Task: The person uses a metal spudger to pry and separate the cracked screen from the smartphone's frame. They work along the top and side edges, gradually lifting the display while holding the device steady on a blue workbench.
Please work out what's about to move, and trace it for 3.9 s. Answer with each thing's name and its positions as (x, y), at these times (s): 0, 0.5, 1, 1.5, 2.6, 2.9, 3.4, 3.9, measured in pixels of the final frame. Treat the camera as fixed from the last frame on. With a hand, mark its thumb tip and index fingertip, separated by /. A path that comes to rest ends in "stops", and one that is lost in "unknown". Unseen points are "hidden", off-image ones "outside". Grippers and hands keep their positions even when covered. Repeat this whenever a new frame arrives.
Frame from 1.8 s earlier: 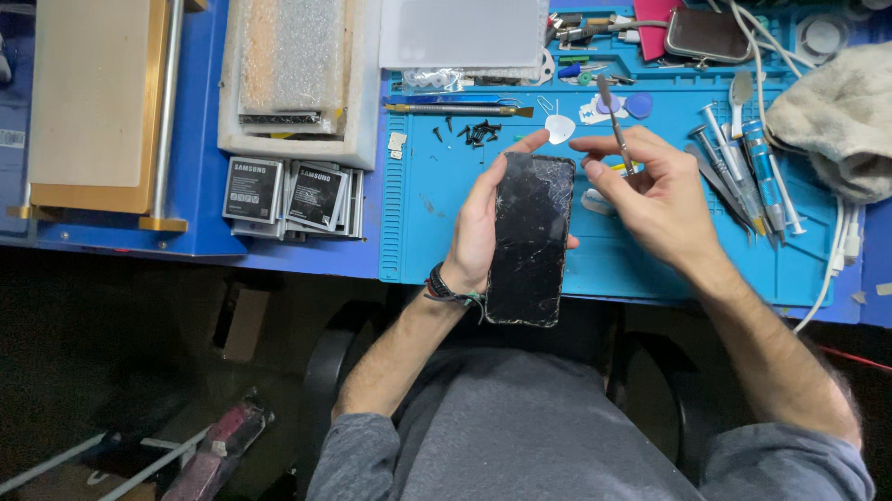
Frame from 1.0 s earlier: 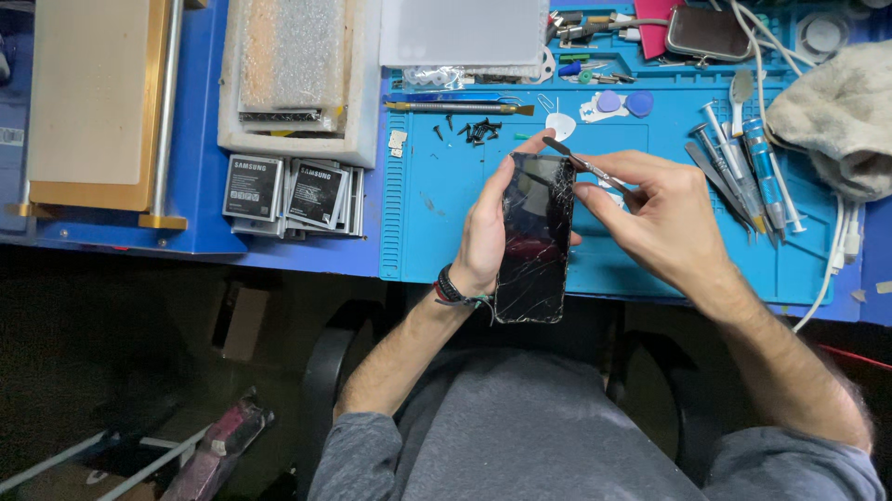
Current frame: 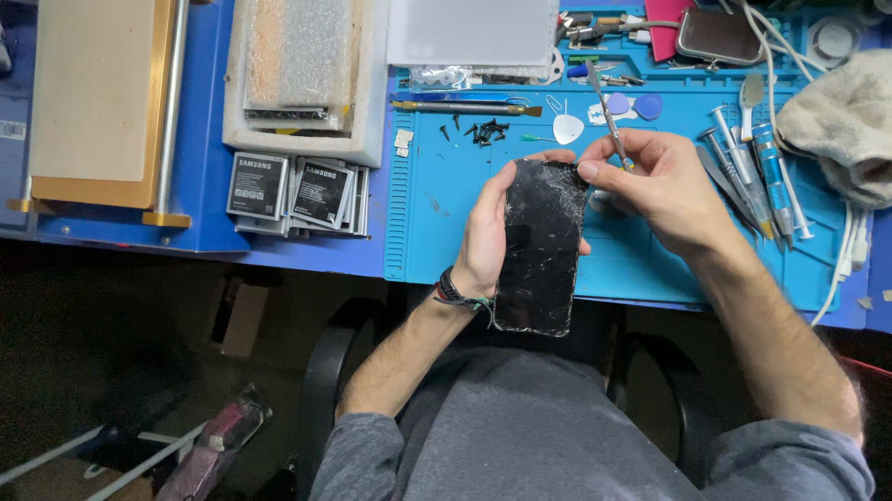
metal spudger: (613, 131) (614, 132) (698, 96) (670, 110) (650, 141) stops
right hand: (578, 168)/(584, 162) (582, 177)/(587, 169) (692, 85)/(681, 96) (655, 106)/(661, 102) (624, 135)/(632, 139) stops

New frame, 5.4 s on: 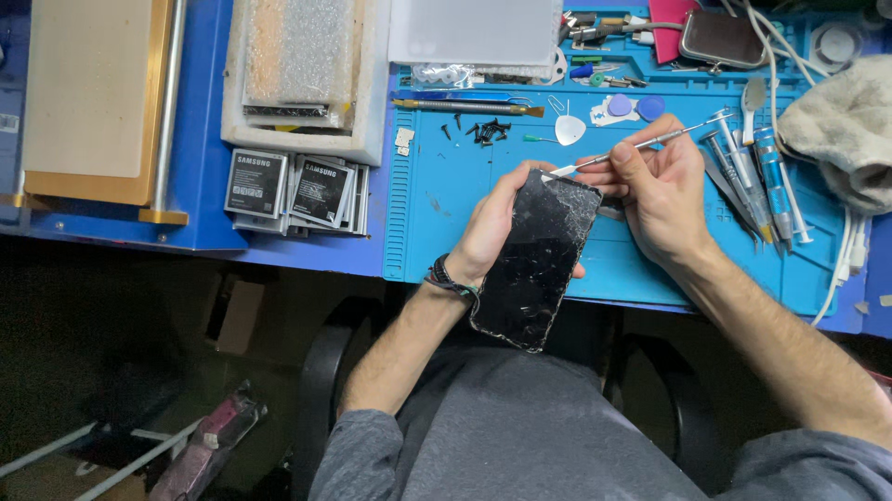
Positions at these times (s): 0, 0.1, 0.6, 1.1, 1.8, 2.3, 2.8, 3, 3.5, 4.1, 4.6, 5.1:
cracked black smartphone: (537, 260) (537, 260) (539, 262) (537, 262) (540, 263) (542, 265) (540, 263) (538, 262) (537, 263) (535, 262) (543, 251) (544, 216)
metal spudger: (638, 146) (638, 146) (640, 144) (634, 147) (633, 148) (633, 150) (639, 149) (643, 148) (642, 149) (643, 149) (641, 138) (663, 116)
left hand: (537, 170)/(579, 176) (537, 169)/(578, 177) (539, 170)/(580, 177) (544, 176)/(586, 182) (547, 177)/(587, 180) (547, 171)/(586, 179) (543, 168)/(585, 177) (539, 168)/(581, 178) (538, 168)/(580, 179) (533, 166)/(577, 179) (523, 153)/(574, 162) (555, 213)/(545, 136)
right hand: (615, 139)/(628, 135) (615, 138)/(627, 134) (613, 140)/(626, 137) (609, 143)/(623, 138) (609, 142)/(621, 142) (610, 144)/(625, 142) (617, 143)/(631, 141) (619, 143)/(632, 142) (618, 145)/(630, 143) (618, 149)/(629, 144) (628, 133)/(619, 140) (637, 113)/(633, 120)

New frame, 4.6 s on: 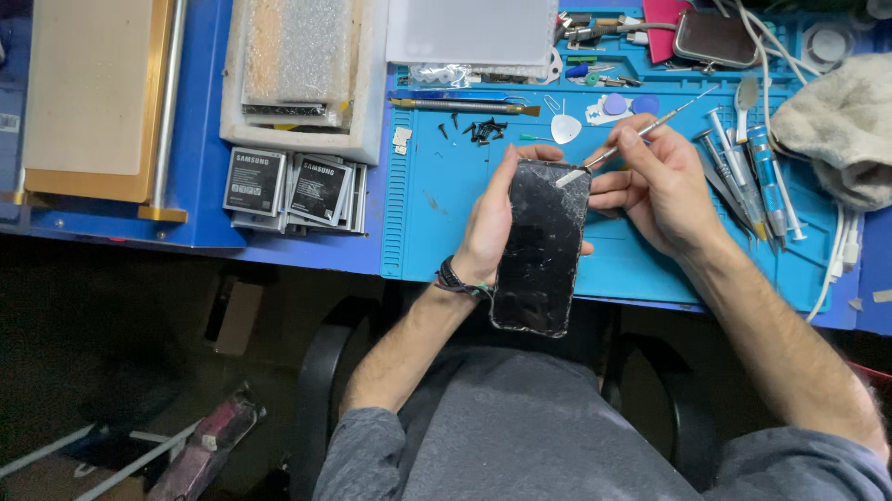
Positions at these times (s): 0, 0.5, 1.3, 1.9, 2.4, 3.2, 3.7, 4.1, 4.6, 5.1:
cracked black smartphone: (539, 248) (541, 213) (535, 210) stops
metal spudger: (637, 136) (658, 114) (637, 92) (633, 94) (631, 97) (632, 94) (626, 99) (623, 102) (627, 99) (635, 94)
left hand: (520, 150)/(570, 159) (552, 211)/(541, 134) (548, 225)/(559, 133) (548, 226)/(552, 136) (542, 216)/(540, 135) (546, 207)/(543, 135) stops
right hand: (624, 131)/(615, 139) (633, 111)/(629, 118) (609, 99)/(611, 101) (607, 99)/(609, 101) (602, 104)/(609, 98) (600, 102)/(609, 100) (595, 107)/(603, 103) (592, 110)/(600, 110) (602, 101)/(607, 100) (609, 95)/(616, 95)

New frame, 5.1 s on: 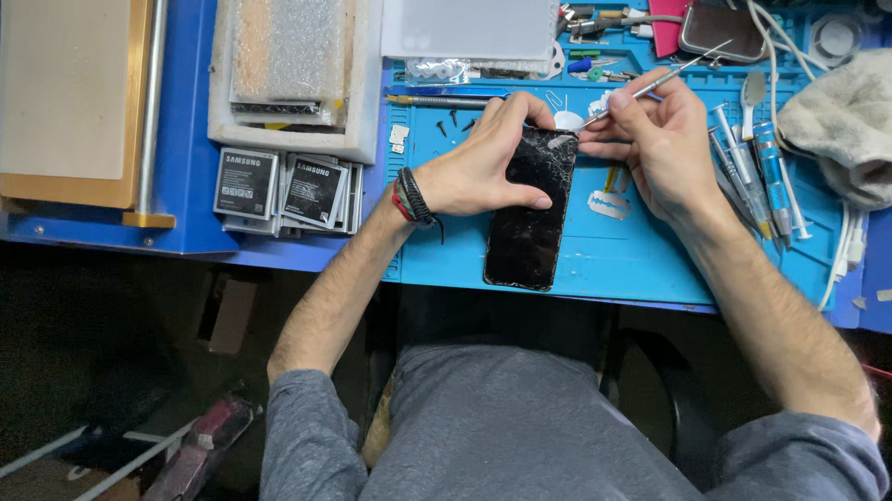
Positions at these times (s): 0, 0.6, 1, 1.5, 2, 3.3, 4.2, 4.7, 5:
cracked black smartphone: (531, 209) (530, 210) (529, 211) (530, 209) (531, 210) (535, 214) (565, 209) stops
metal spudger: (640, 93) (629, 100) (624, 103) (634, 99) (626, 102) (630, 97) (648, 86) (658, 92) (656, 91)
left hand: (550, 206)/(547, 133) (549, 207)/(547, 133) (550, 206)/(547, 134) (548, 204)/(547, 133) (550, 205)/(551, 134) (526, 212)/(548, 131) (549, 209)/(580, 127) (554, 210)/(585, 129) (556, 209)/(586, 128)
right hand: (613, 94)/(620, 94) (597, 104)/(604, 106) (590, 109)/(596, 110) (604, 101)/(612, 104) (596, 105)/(599, 108) (598, 102)/(605, 110) (617, 95)/(621, 93) (627, 100)/(636, 98) (626, 100)/(633, 99)

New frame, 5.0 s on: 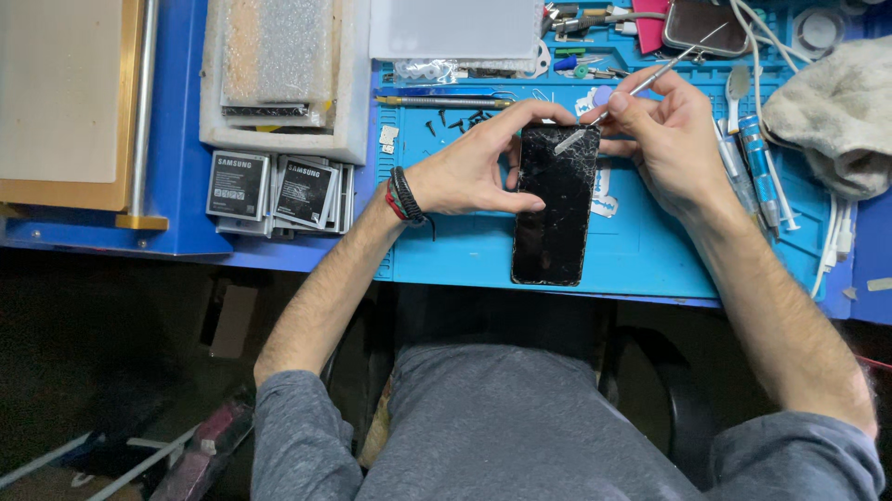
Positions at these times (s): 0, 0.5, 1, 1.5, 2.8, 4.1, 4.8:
metal spudger: (641, 86) (640, 89) (636, 92) (637, 87) (621, 90) (624, 88) (635, 85)
left hand: (544, 205)/(571, 123) (529, 204)/(567, 124) (530, 187)/(566, 125) stops
right hand: (612, 96)/(619, 95) (610, 97)/(617, 97) (616, 93)/(621, 90) (619, 88)/(631, 75) (598, 96)/(617, 83) (596, 95)/(618, 85) (615, 84)/(629, 79)

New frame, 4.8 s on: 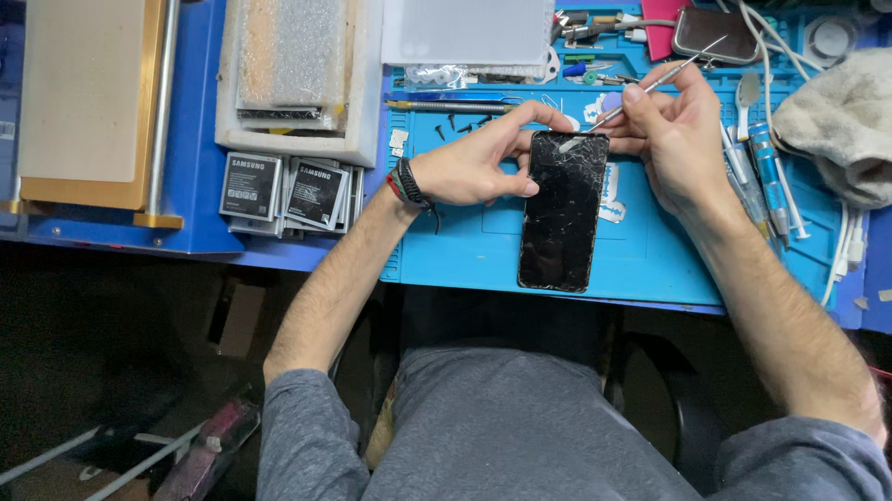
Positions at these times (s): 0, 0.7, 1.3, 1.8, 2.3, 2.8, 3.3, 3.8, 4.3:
left hand: (538, 188)/(572, 131) (536, 188)/(572, 132) (540, 188)/(562, 128) (541, 191)/(560, 134) stops
right hand: (624, 90)/(638, 85) (607, 99)/(630, 88) (613, 99)/(635, 85) (610, 100)/(634, 86) (614, 97)/(637, 87) (609, 99)/(632, 89) (613, 100)/(636, 88) (617, 98)/(640, 88) (610, 100)/(633, 90)

